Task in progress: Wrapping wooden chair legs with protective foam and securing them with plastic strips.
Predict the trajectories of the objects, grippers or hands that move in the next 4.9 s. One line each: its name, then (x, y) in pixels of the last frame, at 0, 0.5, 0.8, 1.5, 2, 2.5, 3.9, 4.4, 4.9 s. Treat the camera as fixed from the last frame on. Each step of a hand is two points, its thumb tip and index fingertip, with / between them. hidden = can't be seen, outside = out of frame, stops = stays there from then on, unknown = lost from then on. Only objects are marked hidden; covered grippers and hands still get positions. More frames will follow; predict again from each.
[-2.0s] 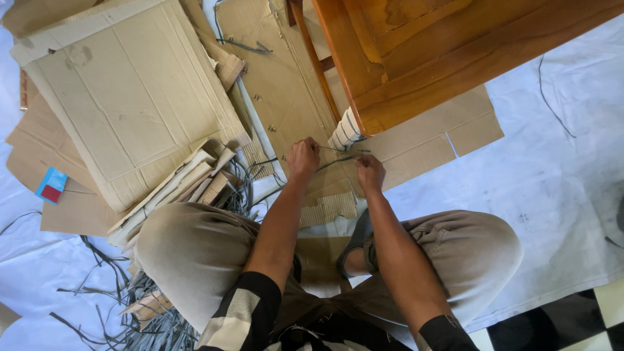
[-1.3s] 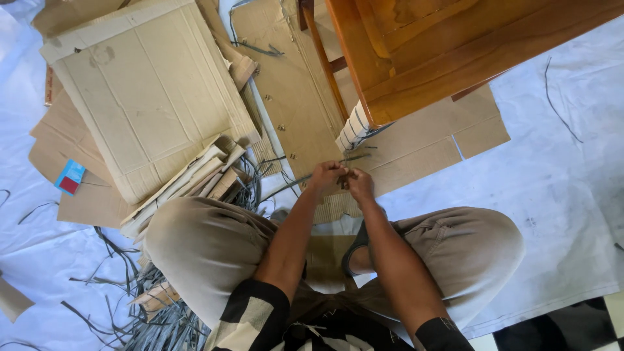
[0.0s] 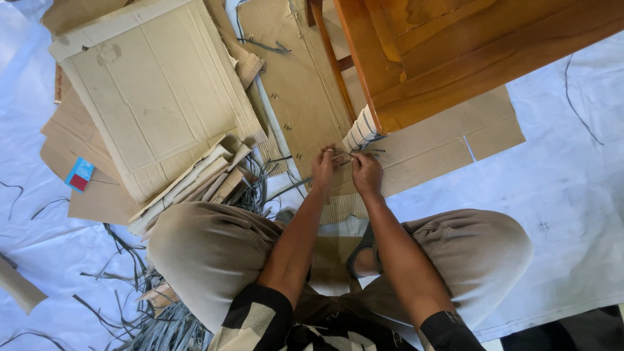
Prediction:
wooden chair: (453, 44) (453, 44) (453, 44) (453, 44) (453, 44) (453, 44) (449, 58) (453, 49) (444, 52)
short thin plastic tie: (343, 153) (347, 153) (349, 153) (351, 156) (351, 156) (353, 156) (344, 228) stops
left hand: (330, 149)/(334, 145) (347, 156)/(347, 157) (346, 154)/(344, 158) (347, 162)/(347, 154) (346, 161)/(348, 159) (346, 160)/(346, 158) (313, 111)/(323, 96) (333, 101)/(330, 96) (327, 99)/(335, 99)
right hand: (353, 159)/(351, 154) (351, 159)/(349, 155) (351, 159)/(354, 159) (353, 161)/(350, 156) (354, 164)/(350, 158) (353, 160)/(361, 164) (461, 178)/(481, 143) (451, 176)/(481, 143) (437, 170)/(465, 141)

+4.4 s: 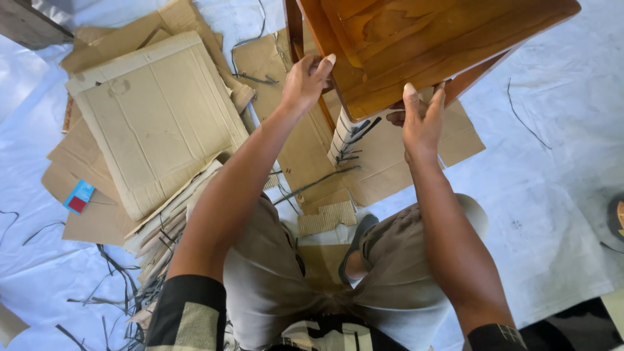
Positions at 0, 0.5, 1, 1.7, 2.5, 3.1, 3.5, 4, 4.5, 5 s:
wooden chair: (409, 44) (404, 48) (405, 46) (409, 50) (407, 54) (383, 59) (378, 63) (367, 53) (382, 50) (396, 34)
left hand: (331, 59)/(328, 67) (327, 59)/(332, 67) (329, 59)/(334, 65) (341, 50)/(338, 58) (342, 40)/(344, 51) (334, 78)/(337, 93) (334, 84)/(332, 93) (340, 69)/(341, 85) (315, 92)/(311, 104) (274, 5)/(254, 0)
right hand: (411, 89)/(430, 76) (403, 93)/(421, 81) (402, 96)/(428, 83) (445, 107)/(459, 79) (450, 101)/(475, 86) (462, 105)/(472, 78) (464, 104)/(482, 86) (465, 76)/(473, 51) (474, 64)/(469, 52) (475, 67)/(475, 55)

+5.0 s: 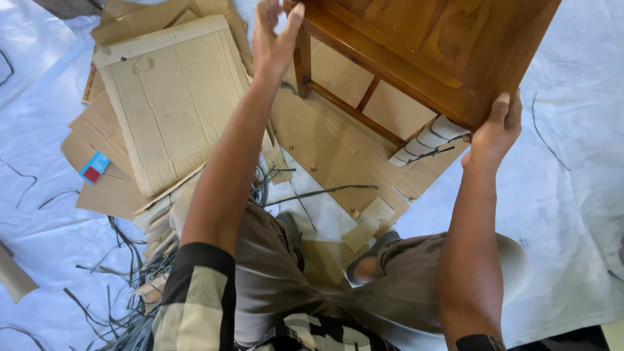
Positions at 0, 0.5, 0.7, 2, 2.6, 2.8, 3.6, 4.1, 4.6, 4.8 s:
wooden chair: (424, 49) (434, 54) (419, 50) (337, 51) (340, 55) stops
long dark plastic strip: (320, 192) (320, 192) (320, 192) (320, 192) (320, 192) (320, 192) (320, 192) (277, 200) (273, 209) (270, 210)
left hand: (298, 12)/(278, 5) outside (309, 9)/(307, 1) (228, 54)/(229, 51) (228, 54)/(230, 54) (233, 55)/(229, 46) (233, 134)/(237, 138) (240, 212)/(240, 209) (255, 222)/(253, 215) (257, 225)/(254, 215)
right hand: (508, 97)/(509, 83) (522, 104)/(522, 81) (520, 93)/(518, 72) (456, 65)/(448, 44) (459, 70)/(452, 50) (469, 69)/(449, 64) (319, 155)/(317, 158) (279, 200)/(279, 192) (277, 220)/(276, 207) (270, 221)/(267, 208)

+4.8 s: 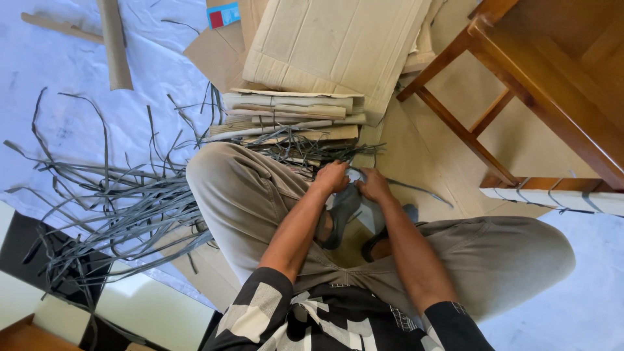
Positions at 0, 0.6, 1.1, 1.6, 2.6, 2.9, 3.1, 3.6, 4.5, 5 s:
long dark plastic strip: (359, 172) (366, 175) (370, 171) (331, 148) (372, 145) stops
bundle of gray plastic strips in a cardboard wrap: (177, 190) (176, 185) (175, 172) (165, 164) stops
curled corrugated cardboard sleeve: (288, 101) (288, 101) (288, 101) (288, 101) (274, 99) (267, 101) (268, 104) (294, 72) (348, 100) (356, 118)
left hand: (348, 179)/(348, 168) (319, 172)/(318, 166) (344, 174)/(350, 168) (291, 151)/(286, 147) (315, 133)/(315, 123) (312, 130)/(315, 101) (312, 126)/(314, 114) (323, 80)/(326, 75) (307, 62)/(310, 56) (343, 94)/(343, 92)
right hand: (358, 183)/(360, 170) (358, 175)/(360, 164) (368, 178)/(369, 169) (370, 178)/(373, 171) (370, 180)/(371, 173) (369, 181)/(369, 174) (369, 181)/(368, 175) (366, 180)/(366, 173) (426, 148)/(411, 145) (372, 159)/(375, 148)

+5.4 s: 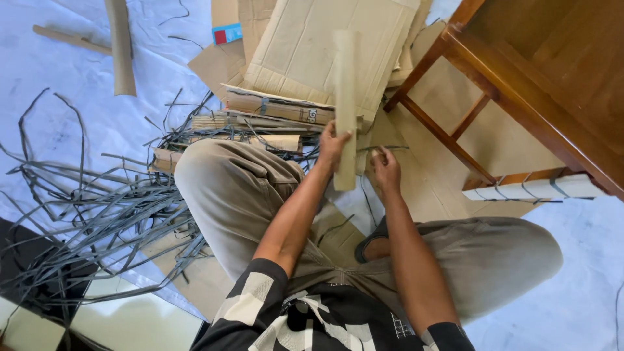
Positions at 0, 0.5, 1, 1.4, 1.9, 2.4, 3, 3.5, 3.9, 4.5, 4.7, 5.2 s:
curled corrugated cardboard sleeve: (345, 109) (250, 109) (257, 111) stops
rolled beige cardboard sleeve: hidden (316, 125) (320, 119) (367, 81) (385, 134) (433, 158) (430, 167) (441, 150) (441, 156) (443, 154) (441, 154) (445, 151)
left hand: (351, 131)/(342, 122) (294, 122)/(282, 111) (331, 134)/(333, 130) (367, 95)/(361, 91) (381, 103)/(383, 94) (432, 150)/(430, 144) (425, 169)/(418, 167) (437, 142)/(428, 151) (432, 137)/(421, 146) (430, 130)/(412, 133) (427, 131)/(413, 137) (431, 135)/(418, 142)
right hand: (372, 152)/(378, 147) (357, 171)/(359, 168) (359, 179)/(361, 175) (365, 174)/(366, 170) (408, 154)/(415, 145) (431, 168)/(434, 168) (438, 174)/(448, 163) (452, 158)/(455, 145) (463, 162)/(470, 151) (461, 174)/(465, 156) (462, 174)/(469, 154) (462, 174)/(480, 149)

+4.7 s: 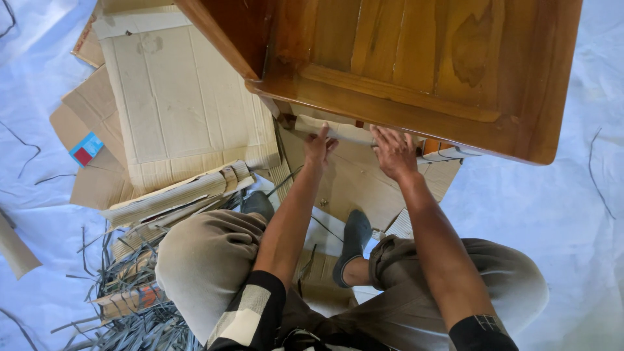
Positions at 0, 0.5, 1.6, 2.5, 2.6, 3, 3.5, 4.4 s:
rolled beige cardboard sleeve: (354, 135) (354, 131) (349, 119) stops
thin gray plastic tie: hidden hidden hidden hidden (195, 216) (216, 195) (256, 182) (297, 195)
left hand: (324, 123)/(319, 133) (326, 129)/(324, 136) (254, 187)/(254, 183) (197, 209)/(185, 204) (196, 209)/(188, 203) (216, 189)/(206, 182) (266, 189)/(257, 182) (289, 221)/(290, 223)
right hand: (376, 148)/(371, 127) (374, 149)/(375, 119) (302, 191)/(297, 183) (270, 206)/(269, 199) (269, 207)/(268, 200) (260, 194)/(258, 188) (257, 179)/(256, 179) (305, 151)/(305, 155)

